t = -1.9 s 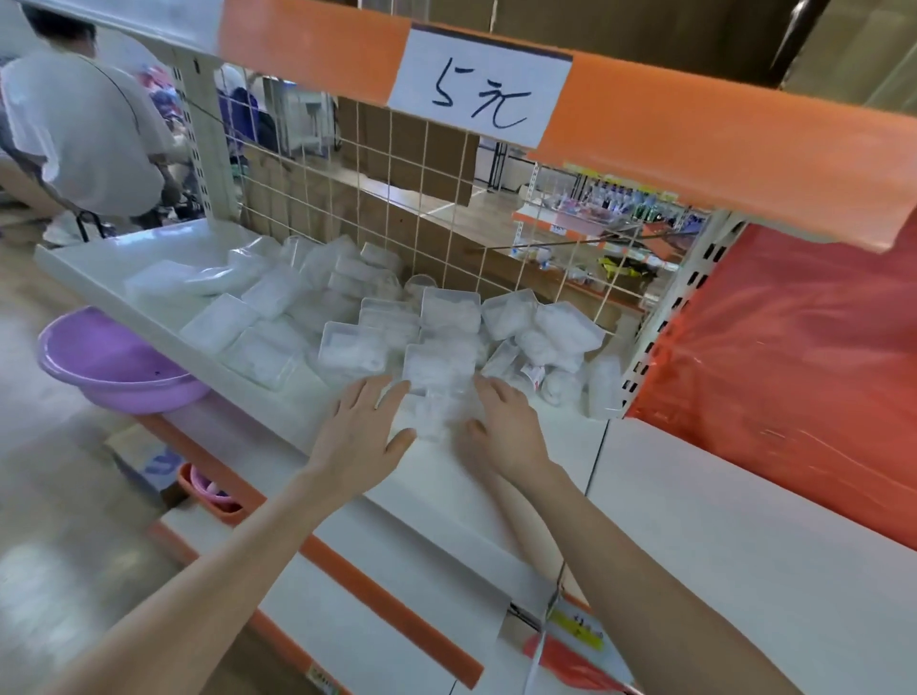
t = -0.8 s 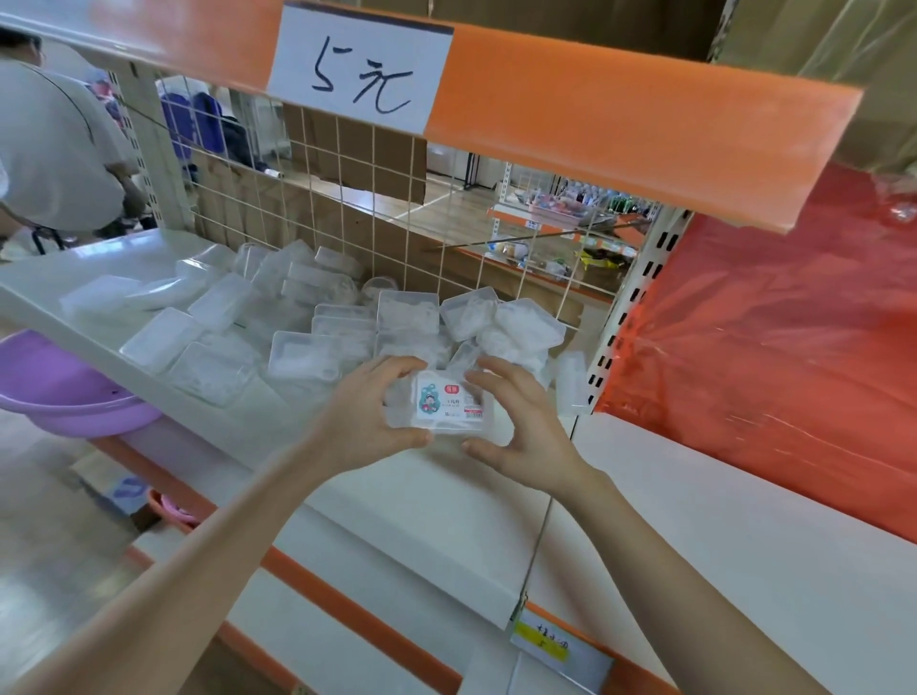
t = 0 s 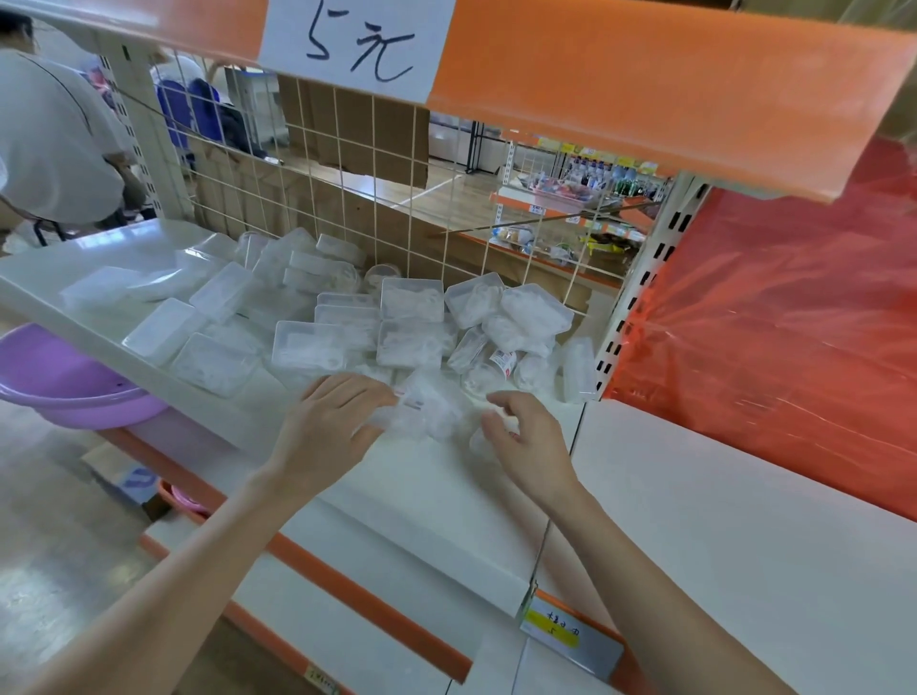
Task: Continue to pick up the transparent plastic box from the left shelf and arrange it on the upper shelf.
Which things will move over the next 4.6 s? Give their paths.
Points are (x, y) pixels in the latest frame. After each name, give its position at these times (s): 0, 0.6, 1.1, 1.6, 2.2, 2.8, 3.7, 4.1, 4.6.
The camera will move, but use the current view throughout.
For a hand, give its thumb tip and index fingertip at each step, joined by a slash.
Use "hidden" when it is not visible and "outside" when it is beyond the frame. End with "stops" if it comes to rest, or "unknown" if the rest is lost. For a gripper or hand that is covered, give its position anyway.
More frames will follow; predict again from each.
clear plastic box with label: (427, 407) (444, 428) (434, 457) (436, 484) (633, 608) outside outside outside outside
clear plastic box with label: (494, 427) (500, 432) (504, 435) (507, 468) (721, 613) outside outside outside outside
left hand: (382, 413)/(394, 395) (434, 471)/(443, 370) (433, 491)/(429, 424) (434, 504)/(435, 463) (635, 641)/(616, 586) outside outside outside outside
right hand: (484, 406)/(482, 397) (462, 420)/(456, 404) (497, 441)/(511, 406) (516, 520)/(516, 492) (749, 677)/(734, 615) outside outside outside outside

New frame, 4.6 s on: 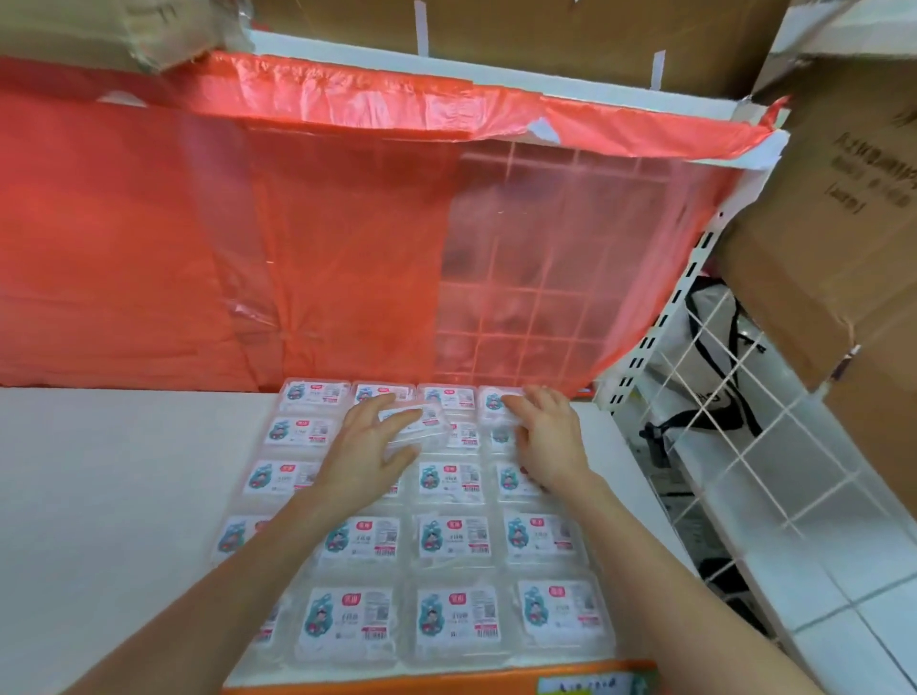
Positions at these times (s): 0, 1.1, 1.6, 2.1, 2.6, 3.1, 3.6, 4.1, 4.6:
clear plastic box with label: (414, 424) (415, 424) (416, 424) (439, 398) (454, 390) stops
clear plastic box with label: (504, 406) (514, 393) stops
left hand: (417, 440)/(418, 404) (414, 445)/(416, 419) (410, 448)/(416, 413) (435, 412)/(442, 375) (458, 423)/(456, 388) (465, 432)/(453, 392) (461, 422)/(456, 389) (433, 458)/(423, 419) (291, 536)/(291, 501)
right hand: (527, 439)/(505, 405) (492, 424)/(505, 388) (492, 426)/(504, 389) (490, 425)/(504, 389) (490, 426)/(503, 388) (490, 425)/(503, 387) (490, 426)/(501, 388) (472, 441)/(479, 403) (329, 518)/(344, 460)

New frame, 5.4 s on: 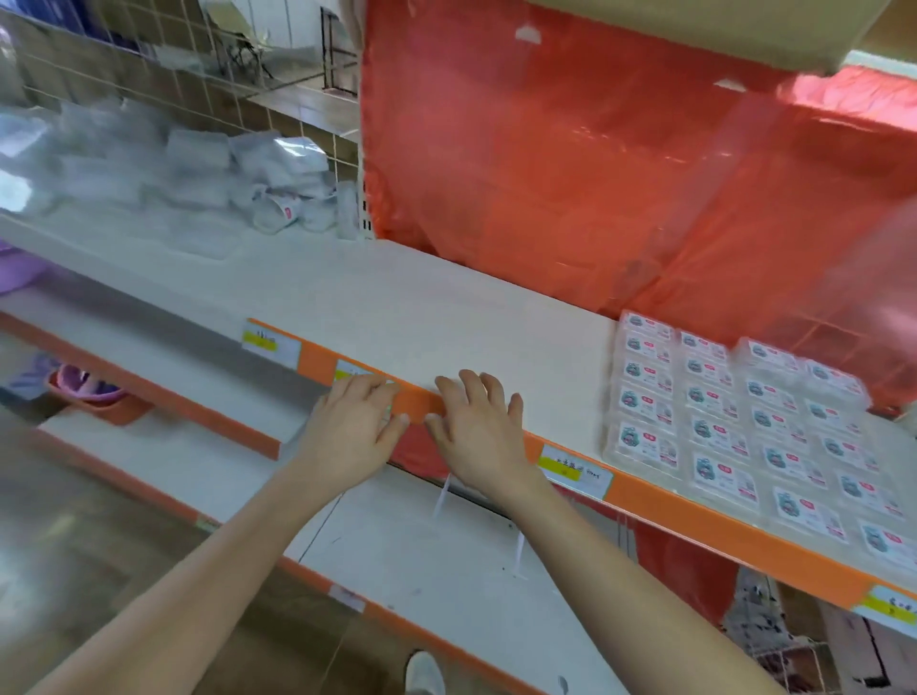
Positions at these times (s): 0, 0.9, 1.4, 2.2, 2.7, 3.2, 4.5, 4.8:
clear plastic box with label: (201, 235) (201, 235) (201, 235) (202, 235) (219, 251) (209, 244) (141, 216) (172, 229)
clear plastic box with label: (347, 209) (347, 209) (347, 209) (347, 209) (347, 209) (347, 209) (218, 222) (207, 227)
left hand: (406, 412)/(395, 390) (231, 261)/(227, 254) (169, 237)/(174, 232) (174, 241)/(193, 196) (203, 258)/(213, 220) (175, 222)/(204, 229) (148, 196)/(169, 171) (137, 215)/(163, 170)
right hand: (430, 409)/(441, 376) (255, 263)/(261, 244) (202, 249)/(212, 227) (224, 211)/(198, 229) (251, 240)/(255, 240) (327, 216)/(360, 205) (200, 219)/(189, 188) (162, 219)/(181, 187)

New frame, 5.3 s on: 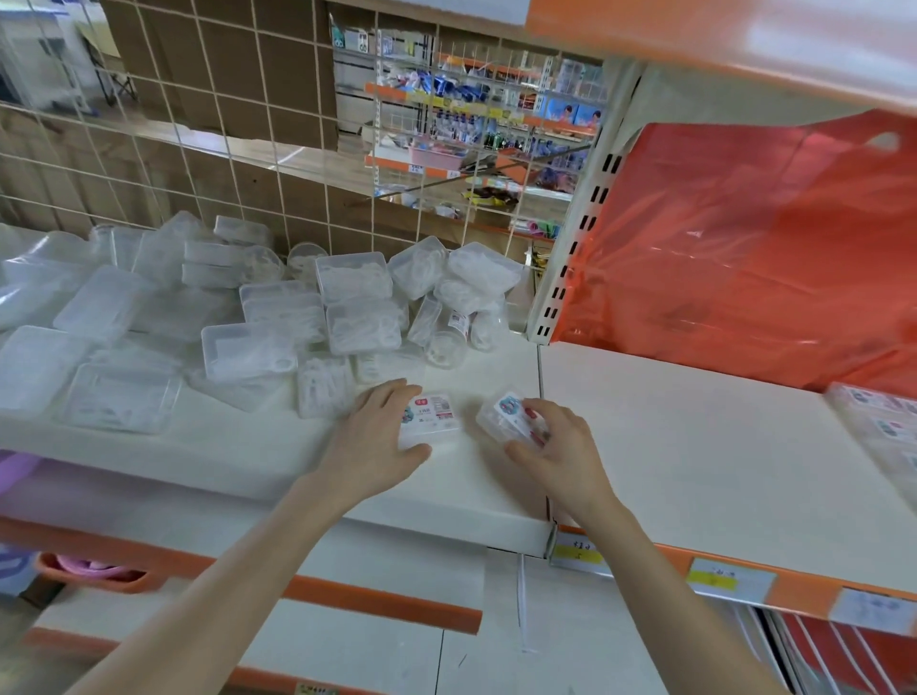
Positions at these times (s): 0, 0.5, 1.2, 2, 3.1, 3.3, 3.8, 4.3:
clear plastic box with label: (427, 417) (428, 419) (478, 436) outside outside outside outside outside
clear plastic box with label: (512, 420) (527, 434) (557, 432) outside outside outside outside outside
left hand: (427, 441)/(418, 379) (420, 436)/(415, 389) (488, 463)/(463, 413) outside outside outside outside outside
right hand: (504, 441)/(519, 401) (530, 453)/(541, 415) (564, 456)/(573, 418) outside outside outside outside outside

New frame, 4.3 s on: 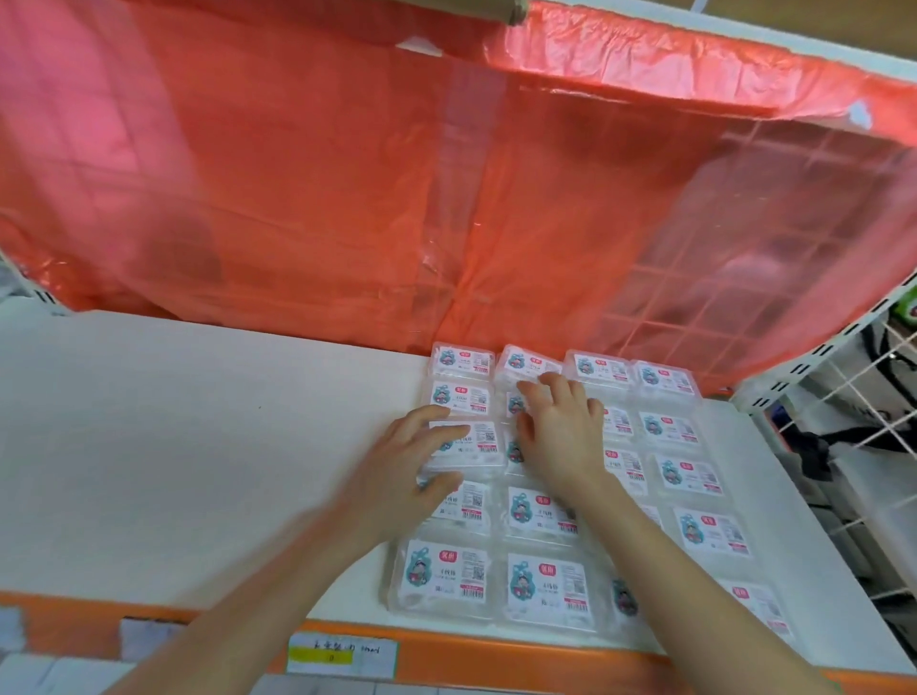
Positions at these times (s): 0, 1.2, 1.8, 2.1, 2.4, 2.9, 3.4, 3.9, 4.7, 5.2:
clear plastic box with label: (466, 446) (467, 376) (462, 360) (466, 353) stops
left hand: (460, 472)/(470, 425) (459, 403)/(463, 362) (481, 401)/(473, 358) (482, 405)/(473, 356) (485, 404)/(475, 354) (491, 406)/(480, 354) (424, 423)/(397, 377) (23, 603)/(5, 591) outside outside
right hand: (525, 421)/(523, 406) (515, 406)/(540, 371) (518, 405)/(536, 370) (519, 409)/(536, 372) (520, 410)/(533, 375) (524, 407)/(535, 371) (466, 396)/(466, 353) (62, 574)/(65, 497) outside outside

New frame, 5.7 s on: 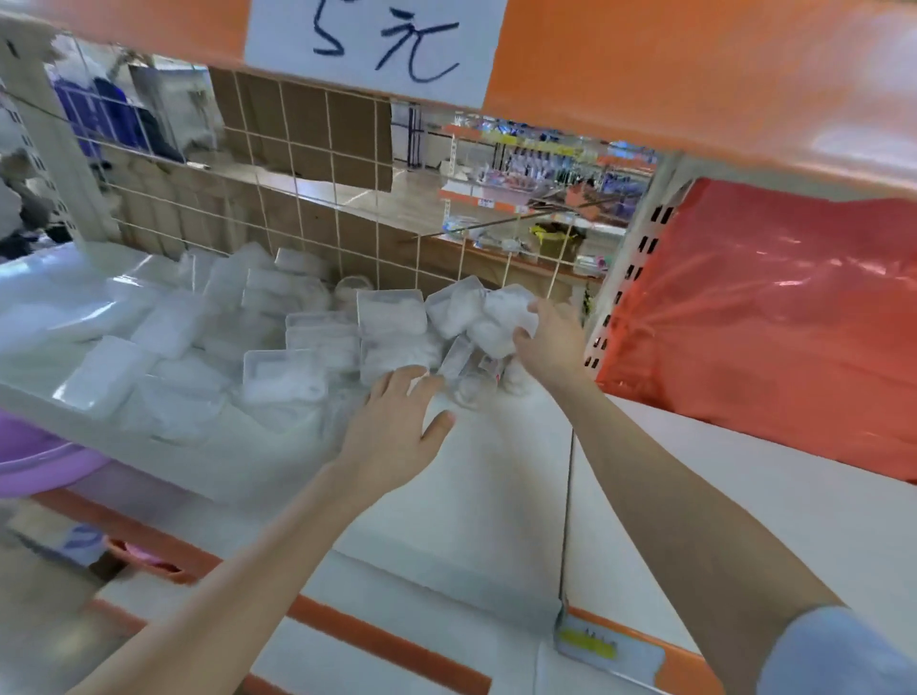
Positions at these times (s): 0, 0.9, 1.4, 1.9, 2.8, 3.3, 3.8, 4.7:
clear plastic box with label: (513, 308) (528, 442) (507, 417) (487, 430) (563, 441) (564, 463) (574, 491) outside
clear plastic box with label: hidden hidden hidden (542, 438) (617, 519) (613, 514) (655, 518) outside
left hand: (449, 402)/(442, 367) (502, 451)/(540, 383) (476, 424)/(493, 362) (471, 433)/(484, 419) (568, 471)/(561, 414) (545, 476)/(560, 433) (557, 522)/(563, 465) outside
right hand: (517, 325)/(531, 303) (572, 435)/(537, 449) (525, 434)/(516, 436) (506, 483)/(549, 420) (613, 549)/(648, 514) (609, 554)/(629, 517) (651, 550)/(670, 511) outside

